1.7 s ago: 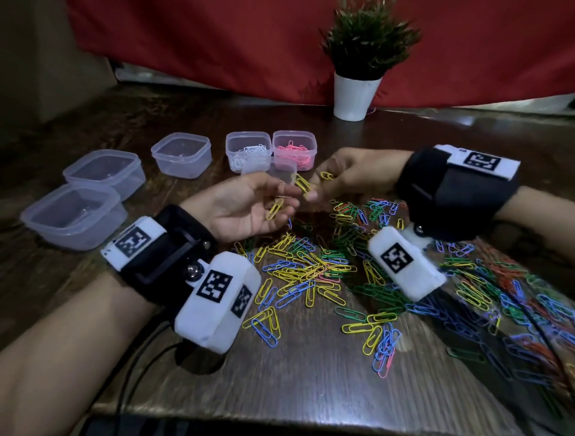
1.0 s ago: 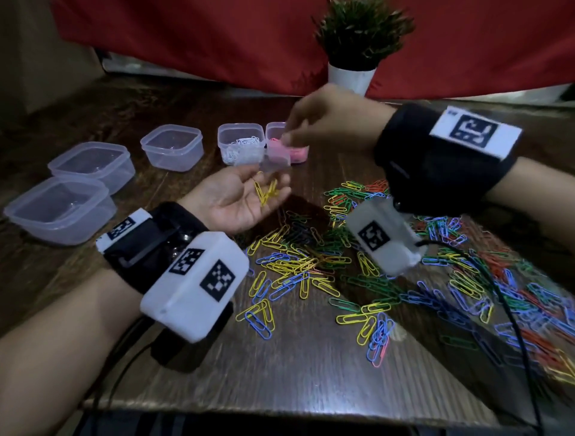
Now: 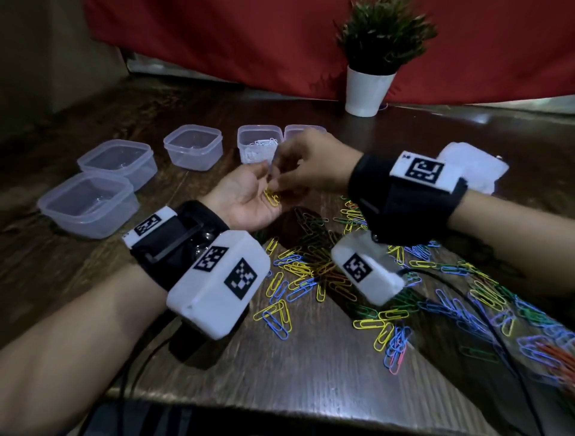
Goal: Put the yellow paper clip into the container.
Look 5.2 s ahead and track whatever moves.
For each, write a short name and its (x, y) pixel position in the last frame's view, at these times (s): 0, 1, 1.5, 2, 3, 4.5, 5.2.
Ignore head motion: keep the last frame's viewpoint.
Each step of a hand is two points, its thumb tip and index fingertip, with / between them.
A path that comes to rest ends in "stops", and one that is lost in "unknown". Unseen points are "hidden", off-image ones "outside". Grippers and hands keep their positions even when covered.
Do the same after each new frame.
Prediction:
bunch of yellow paper clips: (271, 197) (253, 191) (268, 203) (268, 215) (263, 202) (271, 201) (282, 206)
left hand: (277, 163)/(302, 162) (274, 163)/(266, 171) (269, 168)/(296, 180) (302, 191)/(289, 194) (267, 170)/(275, 178) (266, 169)/(294, 178) (277, 177)/(305, 186)
right hand: (271, 184)/(275, 183) (295, 257)/(305, 244) (307, 204)/(312, 194) (305, 198)/(319, 194) (294, 253)/(291, 243) (283, 251)/(280, 225) (292, 177)/(292, 174)

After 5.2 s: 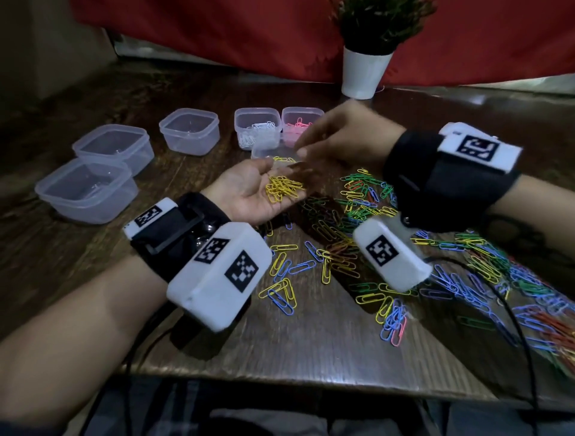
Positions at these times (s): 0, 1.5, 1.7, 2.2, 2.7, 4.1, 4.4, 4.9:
bunch of yellow paper clips: (283, 188) (248, 200) (233, 200) (227, 208) hidden (245, 232) (243, 107) (280, 166)
left hand: (277, 158)/(306, 167) (253, 232)/(253, 225) (256, 231)/(239, 231) (257, 245)/(254, 235) (249, 219)/(239, 237) (251, 199)/(260, 193) (265, 107)/(258, 101) (280, 126)/(282, 131)
right hand: (293, 158)/(293, 155) (277, 250)/(280, 236) (283, 247)/(292, 244) (306, 228)/(317, 225) (283, 262)/(277, 254) (251, 158)/(236, 157) (361, 118)/(355, 121) (382, 148)/(379, 151)

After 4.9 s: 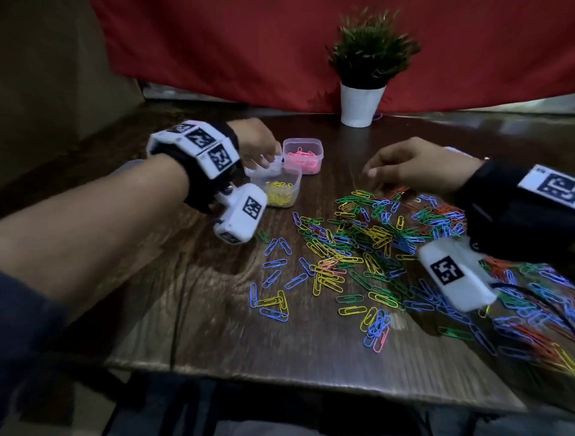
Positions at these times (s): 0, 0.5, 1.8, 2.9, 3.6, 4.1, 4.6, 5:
clear plastic container with yellow clips: (279, 188) (290, 182) (215, 246) (231, 270) (194, 276) (194, 276) (194, 265) (188, 266)
blue paper clip: hidden hidden hidden (223, 258) (208, 238) (195, 234) hidden hidden
left hand: (279, 157)/(280, 161) (271, 169)/(267, 169) (191, 229)/(172, 241) (212, 249)/(202, 260) (210, 230)/(195, 239) (199, 234)/(195, 244) (202, 288)/(201, 272) (291, 291)/(280, 287)
right hand: (365, 174)/(362, 177) (305, 173)/(309, 186) (232, 326)/(213, 266) (235, 259)/(234, 263) (219, 244)/(209, 239) (198, 244)/(196, 239) (368, 246)/(368, 241) (319, 289)/(331, 272)

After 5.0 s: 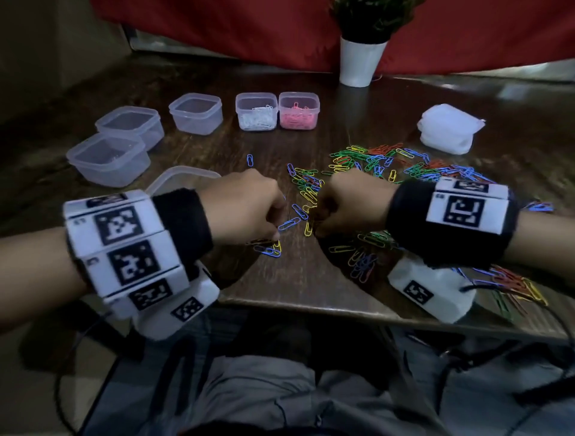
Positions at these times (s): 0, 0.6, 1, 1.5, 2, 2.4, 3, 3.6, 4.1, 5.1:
bunch of yellow paper clips: hidden (276, 200) (276, 195) (257, 201) (242, 211) (255, 206) (274, 199) (297, 209) (300, 163) hidden
left hand: (284, 231)/(274, 226) (282, 188)/(288, 184) (282, 185)/(289, 179) (257, 182)/(289, 167) (248, 177)/(257, 181) (292, 244)/(272, 234) (287, 175)/(286, 189) (302, 186)/(306, 178) (331, 161)/(328, 147) (347, 145)/(350, 154)
right hand: (311, 232)/(323, 218) (323, 212)/(334, 201) (290, 191)/(297, 181) (341, 251)/(319, 241) (315, 222)/(305, 214) (310, 224)/(297, 227) (336, 181)/(339, 175) (320, 138)/(320, 138) (383, 186)/(372, 173) (364, 177)/(376, 174)

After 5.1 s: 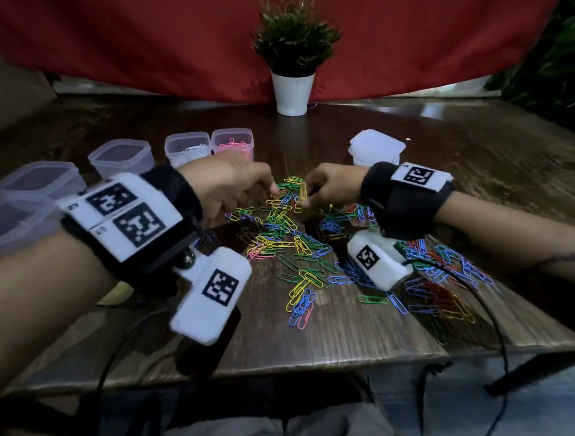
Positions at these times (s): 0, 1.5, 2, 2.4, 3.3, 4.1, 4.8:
bunch of yellow paper clips: hidden (239, 195) (241, 193) (240, 188) (105, 228) hidden hidden
left hand: (274, 184)/(278, 193) (232, 166)/(256, 155) (218, 152)/(265, 154) (239, 178)/(258, 152) (121, 237)/(110, 250) (286, 240)/(290, 232) (261, 209)/(262, 221)
right hand: (299, 211)/(310, 208) (236, 179)/(242, 187) (247, 186)/(260, 182) (255, 177)/(258, 172) (174, 217)/(184, 226) (338, 241)/(332, 232) (318, 208)/(338, 217)

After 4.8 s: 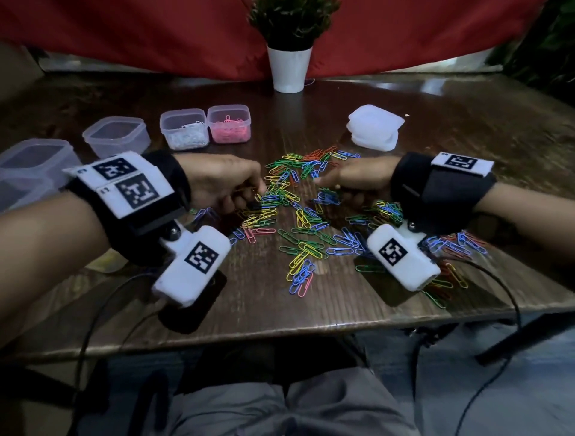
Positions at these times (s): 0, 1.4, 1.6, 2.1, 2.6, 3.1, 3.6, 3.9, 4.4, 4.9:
bunch of yellow paper clips: hidden (203, 161) (206, 159) (242, 169) (176, 172) (194, 178) (211, 184) hidden hidden hidden
yellow paper clip: hidden hidden hidden hidden hidden hidden (305, 144) (374, 181) (375, 211) (368, 242)
left hand: (260, 184)/(261, 195) (217, 166)/(214, 167) (226, 146)/(215, 158) (230, 149)/(252, 143) (191, 159)/(187, 146) (198, 161)/(200, 145) (230, 156)/(233, 151) (307, 246)/(290, 244) (296, 265)/(297, 247) (298, 235)/(280, 239)
right hand: (316, 183)/(336, 190) (263, 204)/(254, 202) (266, 195)/(264, 200) (231, 151)/(237, 160) (267, 197)/(266, 195) (265, 196)/(267, 194) (306, 156)/(308, 139) (372, 184)/(368, 170) (375, 218)/(374, 201) (364, 216)/(360, 219)

